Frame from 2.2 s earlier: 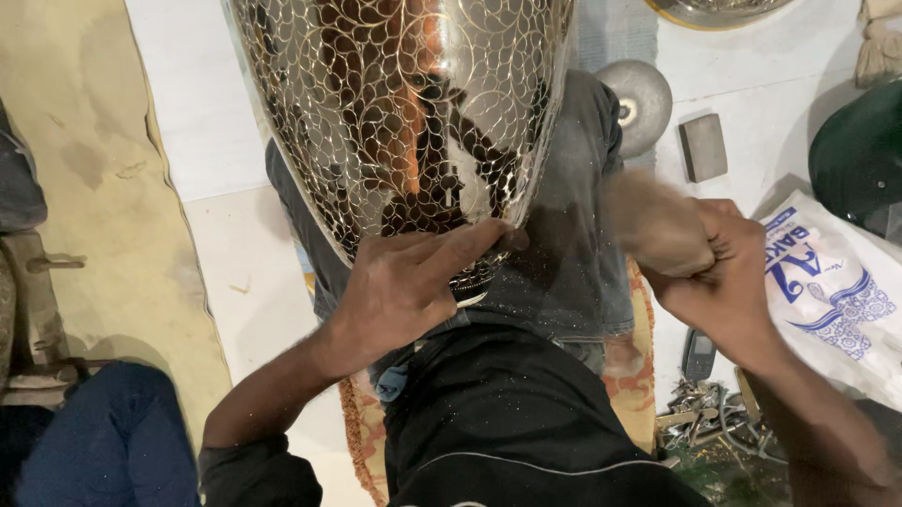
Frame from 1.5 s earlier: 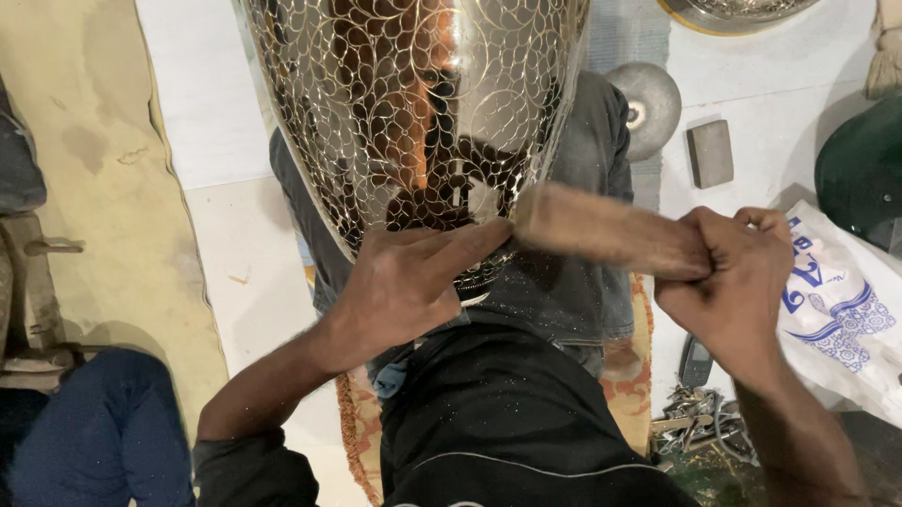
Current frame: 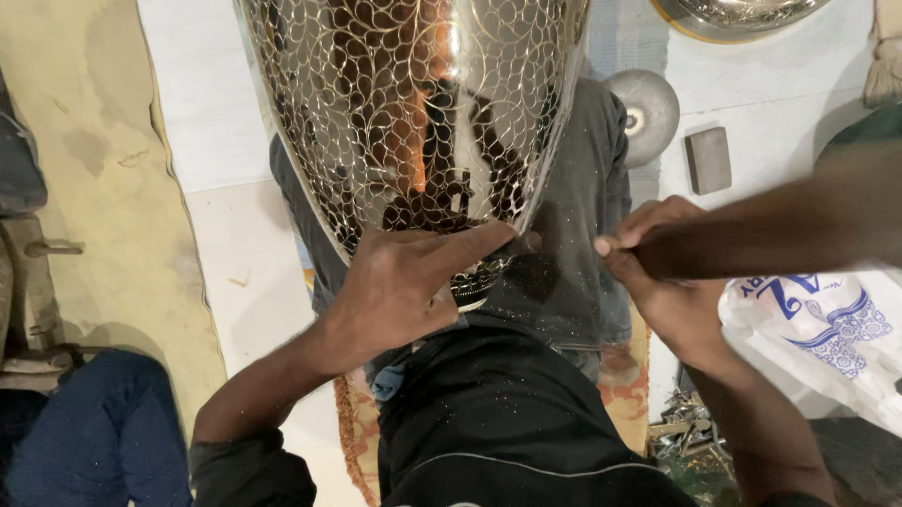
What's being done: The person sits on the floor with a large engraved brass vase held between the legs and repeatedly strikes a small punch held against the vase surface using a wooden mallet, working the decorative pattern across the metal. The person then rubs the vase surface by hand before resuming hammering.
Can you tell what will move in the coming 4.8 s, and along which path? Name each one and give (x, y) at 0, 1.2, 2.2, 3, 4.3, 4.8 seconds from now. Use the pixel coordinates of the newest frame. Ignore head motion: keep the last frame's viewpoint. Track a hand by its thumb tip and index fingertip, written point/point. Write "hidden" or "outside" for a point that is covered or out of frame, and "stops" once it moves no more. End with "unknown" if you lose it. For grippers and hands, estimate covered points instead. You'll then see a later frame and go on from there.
wooden mallet stick: (782, 228) (605, 216) (581, 219) (491, 189) (417, 225) (429, 232)
small metal punch: (523, 244) (518, 245) (407, 235) (444, 245) hidden hidden
left hand: (440, 279)/(498, 220) (445, 278)/(509, 220) (424, 247)/(400, 206) (442, 238)/(442, 214) (411, 259)/(427, 237) (416, 276)/(440, 249)
right hand: (614, 253)/(641, 247) (604, 264)/(605, 247) (539, 288)/(556, 268) (571, 288)/(578, 244) (628, 270)/(625, 243) (613, 285)/(631, 239)

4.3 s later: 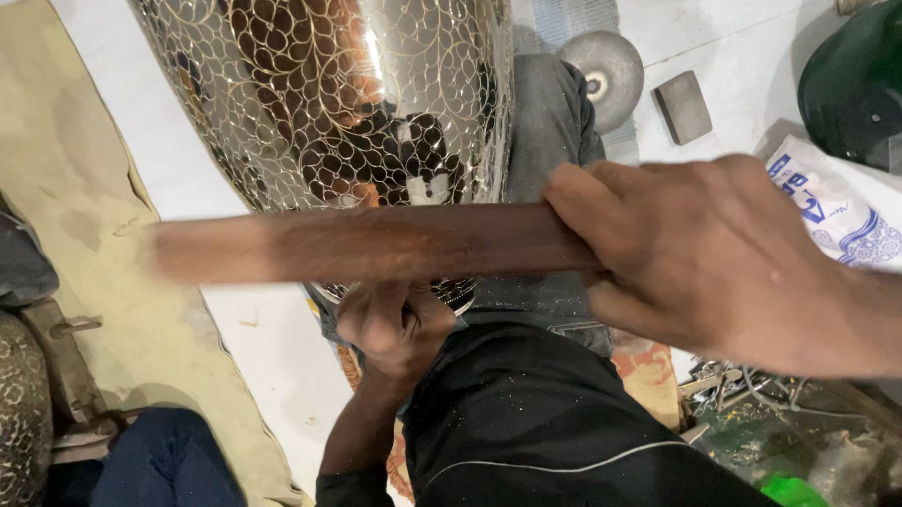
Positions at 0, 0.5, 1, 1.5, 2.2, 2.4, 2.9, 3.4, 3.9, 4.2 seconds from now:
wooden mallet stick: (388, 244) (399, 250) (342, 241) (358, 206) (311, 274) (378, 249) (322, 193) (305, 240) (341, 256) (299, 258)
left hand: (397, 273)/(407, 249) (407, 288)/(423, 257) (410, 294)/(422, 268) (403, 265)/(401, 257) (396, 282)/(381, 246) (389, 272)/(394, 249) (391, 267)/(377, 237) (391, 282)/(383, 244) (392, 277)/(392, 255) (400, 288)/(398, 256)
right hand: (606, 246)/(597, 221) (592, 265)/(599, 217) (597, 255)/(601, 230) (587, 253)/(560, 205) (549, 282)/(534, 218) (570, 272)/(567, 208) (574, 264)/(547, 194) (570, 257)/(568, 216) (552, 262)/(543, 203) (521, 255)/(512, 192)

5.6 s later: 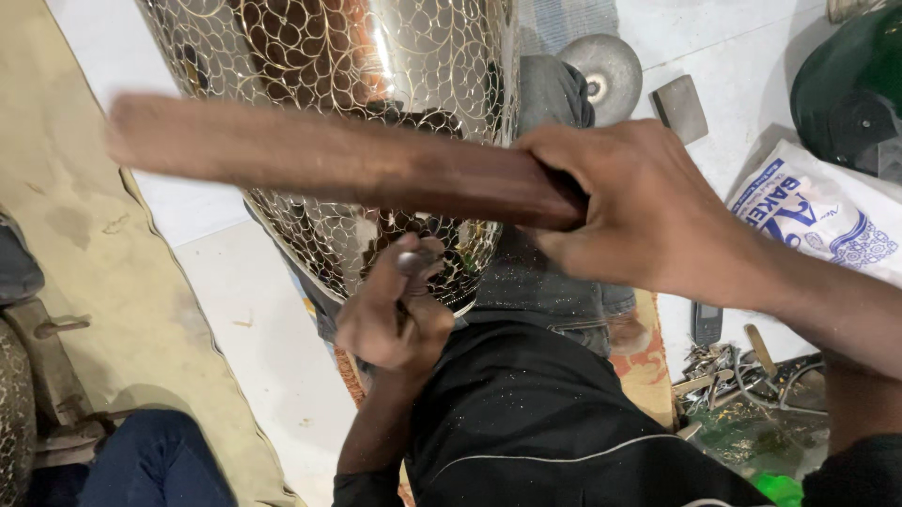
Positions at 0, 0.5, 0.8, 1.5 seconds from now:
wooden mallet stick: (352, 162) (382, 284) (311, 301) (312, 282)
left hand: (400, 260)/(400, 234) (400, 273)/(385, 253) (413, 277)/(399, 254) (436, 298)/(405, 271)
right hand: (550, 233)/(525, 183) (572, 277)/(557, 226) (549, 282)/(525, 226) (565, 259)/(563, 223)

